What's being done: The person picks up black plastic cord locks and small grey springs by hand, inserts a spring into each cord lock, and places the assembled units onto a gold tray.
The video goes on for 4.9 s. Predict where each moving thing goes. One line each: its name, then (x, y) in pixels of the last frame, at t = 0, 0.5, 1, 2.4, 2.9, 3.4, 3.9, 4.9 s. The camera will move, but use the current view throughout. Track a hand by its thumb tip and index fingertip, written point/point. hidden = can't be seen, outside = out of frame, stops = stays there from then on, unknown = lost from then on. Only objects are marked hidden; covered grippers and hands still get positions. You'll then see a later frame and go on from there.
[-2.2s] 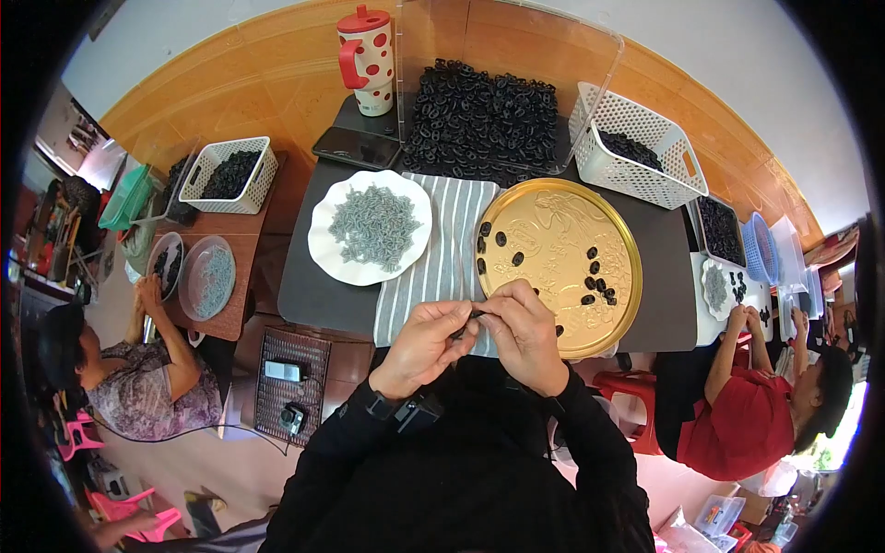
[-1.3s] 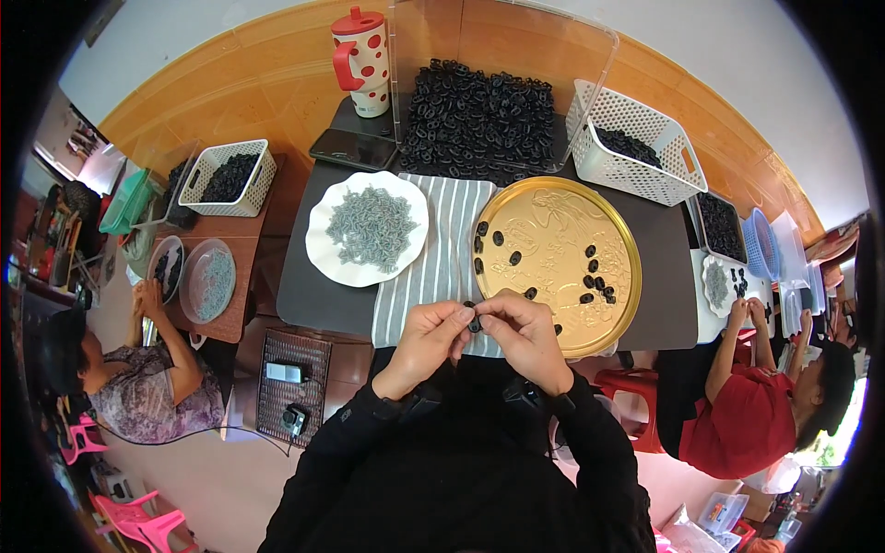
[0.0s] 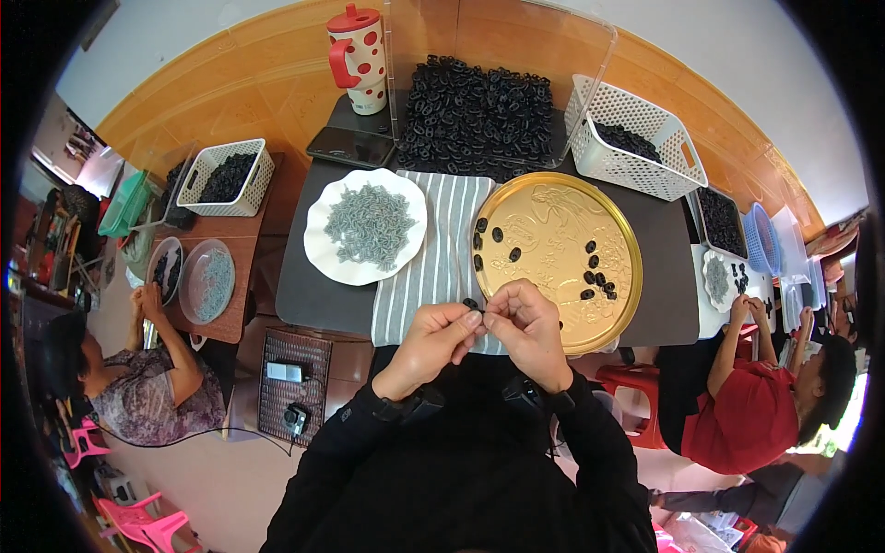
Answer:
left hand: (479, 314)/(486, 333) (475, 315)/(476, 335) (479, 331)/(469, 338) (345, 114)/(354, 112) (452, 294)/(472, 276) (508, 287)/(545, 249) (474, 295)/(487, 283) (448, 294)/(455, 280)
right hand: (488, 317)/(496, 304) (484, 327)/(487, 303) (486, 337)/(496, 315) (560, 346)/(562, 337) (534, 349)/(535, 342) (546, 352)/(547, 346) (585, 283)/(582, 272) (566, 222)/(562, 221)

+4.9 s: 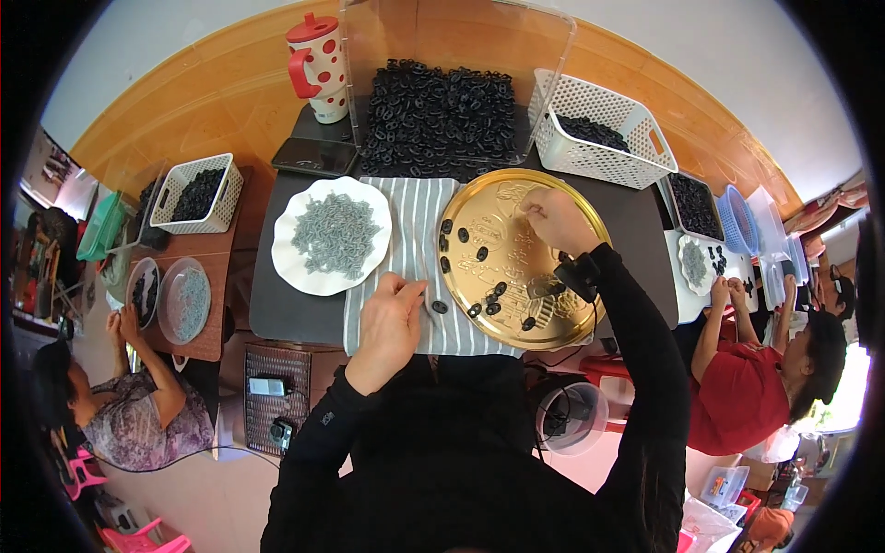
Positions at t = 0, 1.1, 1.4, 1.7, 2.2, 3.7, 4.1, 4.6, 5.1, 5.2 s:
handful of black cord lock parts: hidden hidden hidden (408, 111) (412, 112) (519, 243) stops
small black cord lock plunger: hidden hidden hidden hidden hidden hidden hidden (521, 291) (538, 296) (544, 304)
left hand: (417, 299)/(423, 284) (433, 145)/(424, 138) (432, 115)/(399, 124) (414, 97)/(399, 115) (400, 90)/(402, 103) (417, 323)/(417, 316) (434, 317)/(435, 306) (493, 319)/(495, 314) (512, 309)/(518, 304) (514, 312)/(518, 307)
right hand: (534, 218)/(529, 217) (515, 237)/(513, 231) (588, 321)/(593, 316) (617, 347)/(616, 339) (631, 372)/(632, 367) (554, 302)/(553, 300) (531, 288)/(531, 286) (531, 293)/(529, 287) (547, 302)/(545, 296) (553, 308)/(552, 303)

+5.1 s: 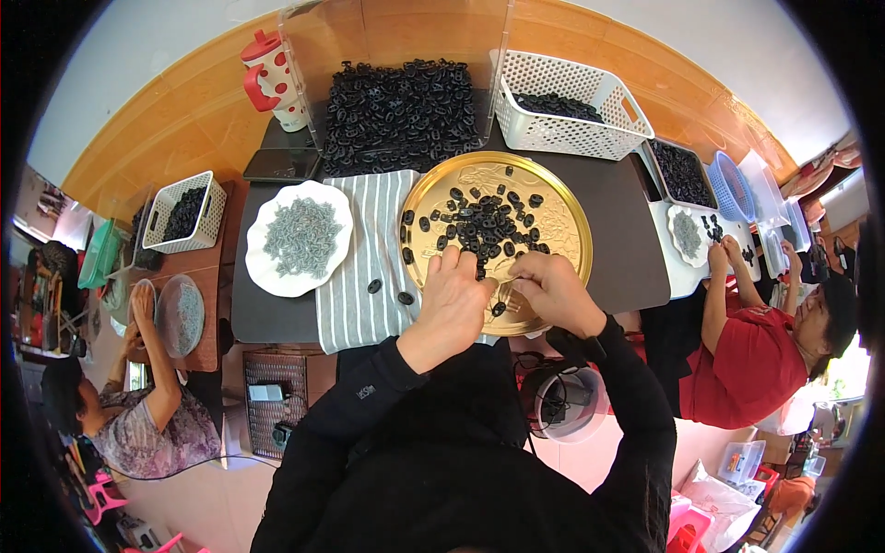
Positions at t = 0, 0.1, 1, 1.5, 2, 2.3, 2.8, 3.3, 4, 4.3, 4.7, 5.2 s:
small black cord lock plunger: (509, 279) (515, 286) (488, 293) (488, 295) (498, 297) (494, 295) (484, 301) (482, 308) (487, 296) (483, 302) (485, 307) (489, 296)
left hand: (482, 295)/(488, 289) (484, 297)/(488, 292) (481, 289)/(486, 289) (480, 290)/(484, 293) (474, 278)/(478, 281) (473, 295)/(474, 281) (474, 305)/(473, 288) (476, 315)/(473, 298) (475, 315)/(479, 288) (472, 308)/(475, 309) (475, 309)/(479, 311) (479, 305)/(484, 297)
right hand: (519, 285)/(516, 279) (525, 290)/(523, 285) (492, 297)/(494, 293) (491, 297)/(496, 300) (506, 294)/(505, 290) (500, 299)/(495, 285) (493, 305)/(492, 296) (491, 314)/(490, 305) (494, 304)/(493, 295) (492, 307)/(492, 298) (493, 309)/(493, 302) (493, 302)/(497, 294)

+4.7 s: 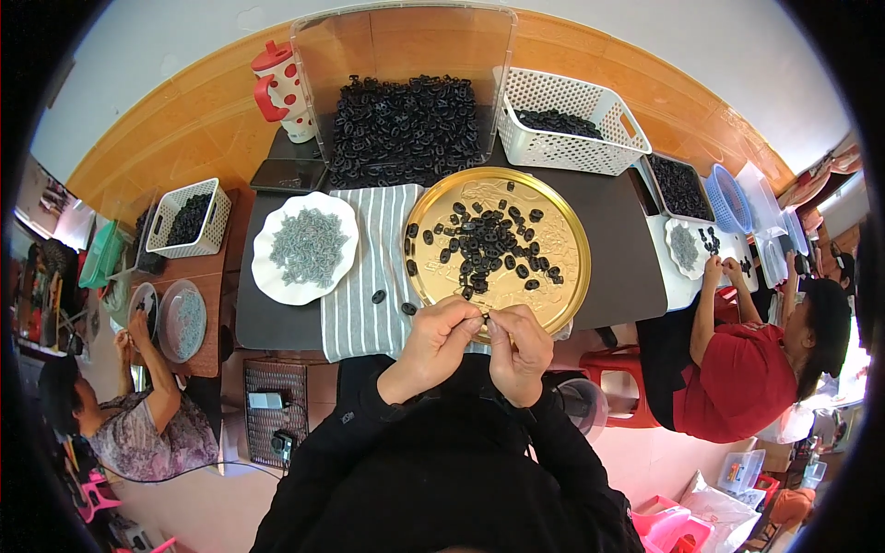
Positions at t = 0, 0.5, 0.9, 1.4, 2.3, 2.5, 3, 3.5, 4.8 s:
small black cord lock plunger: (485, 318) (489, 307) (486, 311) (490, 308) (489, 313) (488, 313) (488, 312) (489, 310) (467, 323)
left hand: (476, 320)/(479, 322) (480, 316)/(484, 309) (474, 313)/(476, 314) (480, 313)/(483, 310) (478, 315)/(482, 318) (481, 319)/(485, 316) (476, 312)/(480, 317) (486, 327)/(488, 307) (458, 324)/(462, 306)
right hand: (493, 320)/(494, 313) (493, 313)/(498, 305) (489, 317)/(494, 307) (494, 315)/(498, 305) (494, 319)/(495, 309) (495, 318)/(496, 310) (494, 318)/(497, 310) (494, 316)/(496, 305) (532, 290)/(527, 286)

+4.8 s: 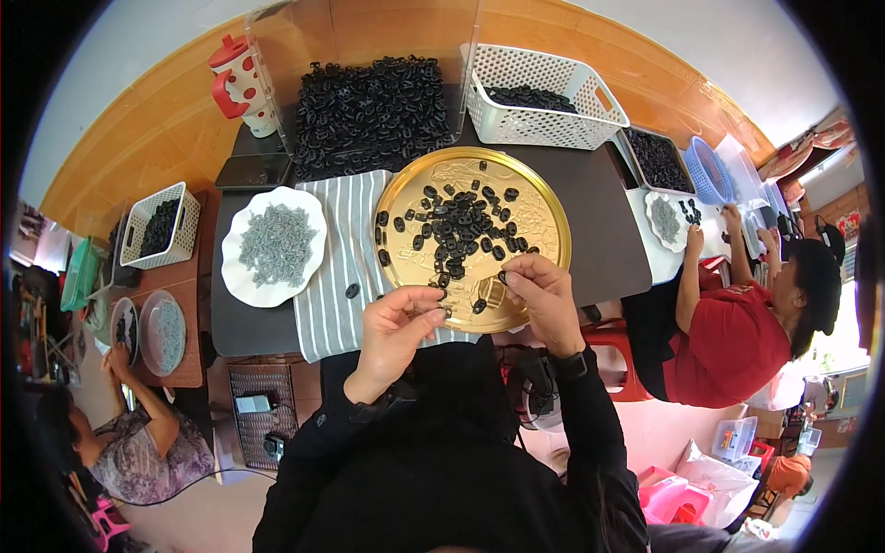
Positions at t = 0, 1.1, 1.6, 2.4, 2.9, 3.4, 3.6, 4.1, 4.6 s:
black oval cord lock body: (503, 278) (473, 295) (446, 305) (445, 306) (443, 311) (446, 311) (444, 311) (446, 317) (451, 325)
left hand: (437, 314)/(440, 295) (440, 328)/(446, 297) (440, 327)/(444, 296) (438, 324)/(444, 295) (438, 321)/(443, 299) (437, 322)/(439, 297) (436, 323)/(439, 298) (438, 328)/(438, 306) (445, 333)/(446, 315)
right hand: (512, 273)/(506, 269) (482, 296)/(478, 291) (457, 302)/(451, 297) (456, 300)/(450, 299) (454, 309)/(449, 306) (449, 326)/(450, 301) (448, 324)/(450, 301) (453, 325)/(452, 308) (457, 331)/(460, 314)

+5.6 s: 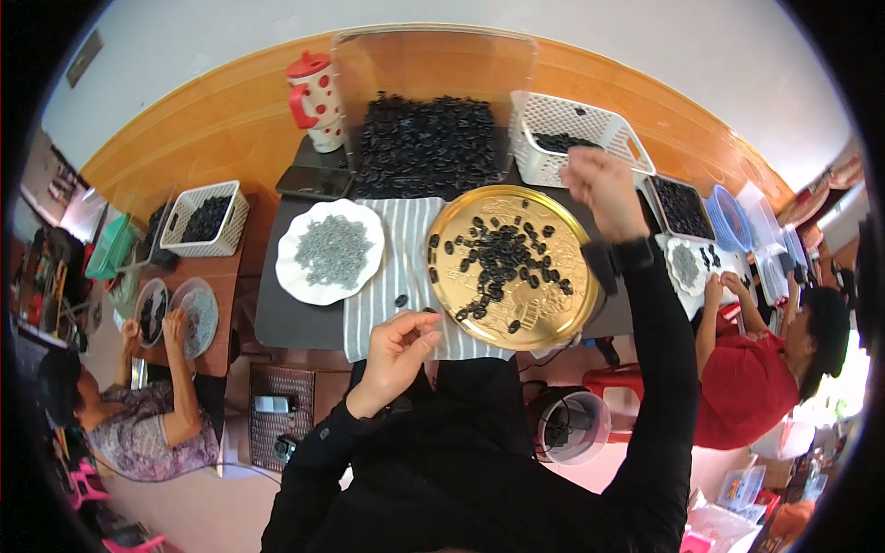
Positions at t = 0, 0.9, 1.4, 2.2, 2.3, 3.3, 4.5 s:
small black cord lock plunger: hidden hidden hidden (531, 323) (529, 323) (481, 309) (480, 314)
left hand: (434, 335)/(439, 318) (404, 314)/(406, 304) (409, 315)/(413, 304) (462, 291)/(473, 286) (462, 291)/(470, 287) (469, 309)/(477, 302) (471, 318)/(477, 309)
right hand: (577, 166)/(570, 162) (500, 331)/(499, 326) (514, 319)/(508, 314) (537, 326)/(535, 320) (535, 326)/(533, 320) (492, 313)/(493, 310) (487, 312)/(488, 320)

